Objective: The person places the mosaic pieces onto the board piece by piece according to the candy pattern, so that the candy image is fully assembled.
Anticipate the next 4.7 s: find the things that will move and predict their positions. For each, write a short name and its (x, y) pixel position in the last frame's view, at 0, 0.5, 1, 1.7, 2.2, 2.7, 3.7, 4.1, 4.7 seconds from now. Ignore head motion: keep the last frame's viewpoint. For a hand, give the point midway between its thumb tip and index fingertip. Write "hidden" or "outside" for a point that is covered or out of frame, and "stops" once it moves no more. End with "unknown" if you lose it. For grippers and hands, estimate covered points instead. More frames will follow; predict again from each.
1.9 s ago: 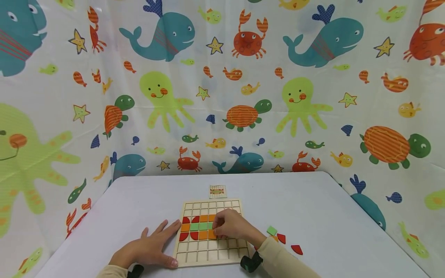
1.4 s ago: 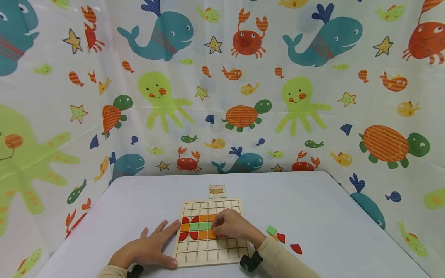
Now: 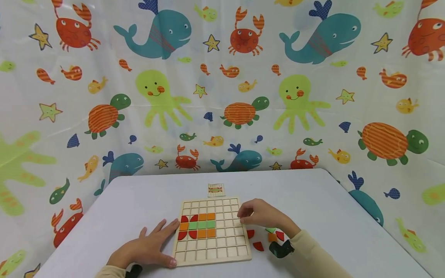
red quarter-circle tile: (250, 234) (250, 234) (250, 234) (251, 232) (244, 219) (235, 206) (220, 208) (212, 208) (211, 208)
right hand: (235, 221) (247, 227) (245, 238) (246, 236) (238, 222) (225, 212) (213, 203) (216, 203) (207, 208)

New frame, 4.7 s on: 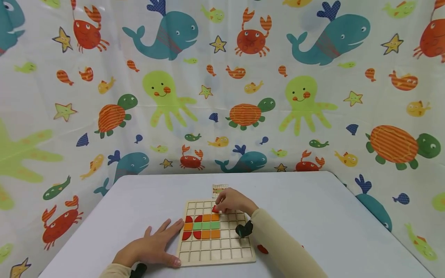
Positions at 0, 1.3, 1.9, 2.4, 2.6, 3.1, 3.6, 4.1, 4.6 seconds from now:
red quarter-circle tile: (216, 209) (215, 210) (218, 208) (225, 206) (226, 208) (225, 215) stops
right hand: (211, 209) (210, 212) (214, 207) (220, 204) (221, 206) (219, 214) (219, 216) (232, 207) (256, 213)

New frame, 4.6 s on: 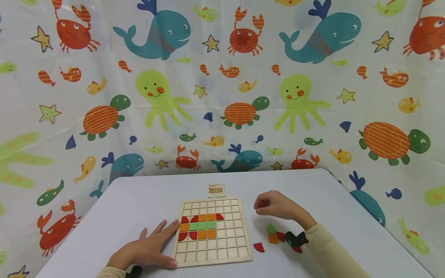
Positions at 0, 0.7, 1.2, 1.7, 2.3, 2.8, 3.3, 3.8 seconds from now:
green square tile: (271, 229) (270, 230) (263, 222) (248, 219) (230, 218) (222, 220) (220, 224) (220, 225)
right hand: (252, 213) (267, 229) (259, 224) (243, 218) (225, 218) (218, 219) (218, 225) (217, 225)

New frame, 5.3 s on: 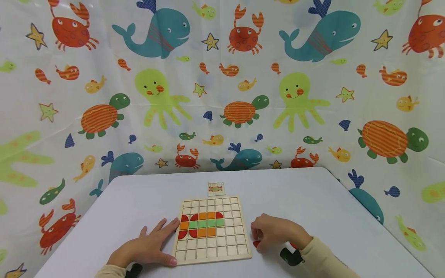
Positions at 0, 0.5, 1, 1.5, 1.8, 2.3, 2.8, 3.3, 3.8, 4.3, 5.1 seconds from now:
red quarter-circle tile: (257, 244) (256, 243) (246, 225) (236, 222) (227, 223) (217, 220) (215, 225) (214, 233) stops
right hand: (254, 246) (254, 245) (239, 229) (230, 220) (221, 222) (212, 219) (210, 225) (209, 233) stops

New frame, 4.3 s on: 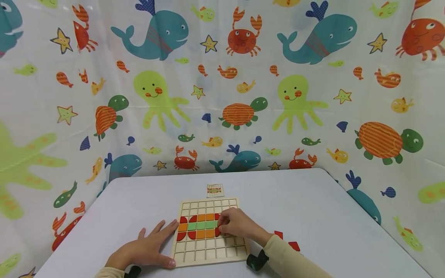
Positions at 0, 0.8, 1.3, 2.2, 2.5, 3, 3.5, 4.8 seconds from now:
red quarter-circle tile: (279, 235) (279, 235) (279, 235) (278, 234) (287, 235) (286, 233) (286, 231) (252, 206)
right hand: (215, 231) (216, 231) (236, 215) (274, 236) (273, 232) (280, 235) (282, 234) (247, 202)

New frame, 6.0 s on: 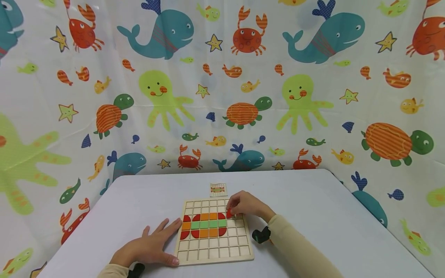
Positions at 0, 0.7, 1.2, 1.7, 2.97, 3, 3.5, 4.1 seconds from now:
orange square tile: (274, 238) (274, 238) (274, 238) (274, 238) (273, 238) (273, 238) (273, 237) (265, 234)
right hand: (224, 213) (225, 216) (227, 215) (234, 212) (269, 241) (269, 241) (269, 240) (260, 234)

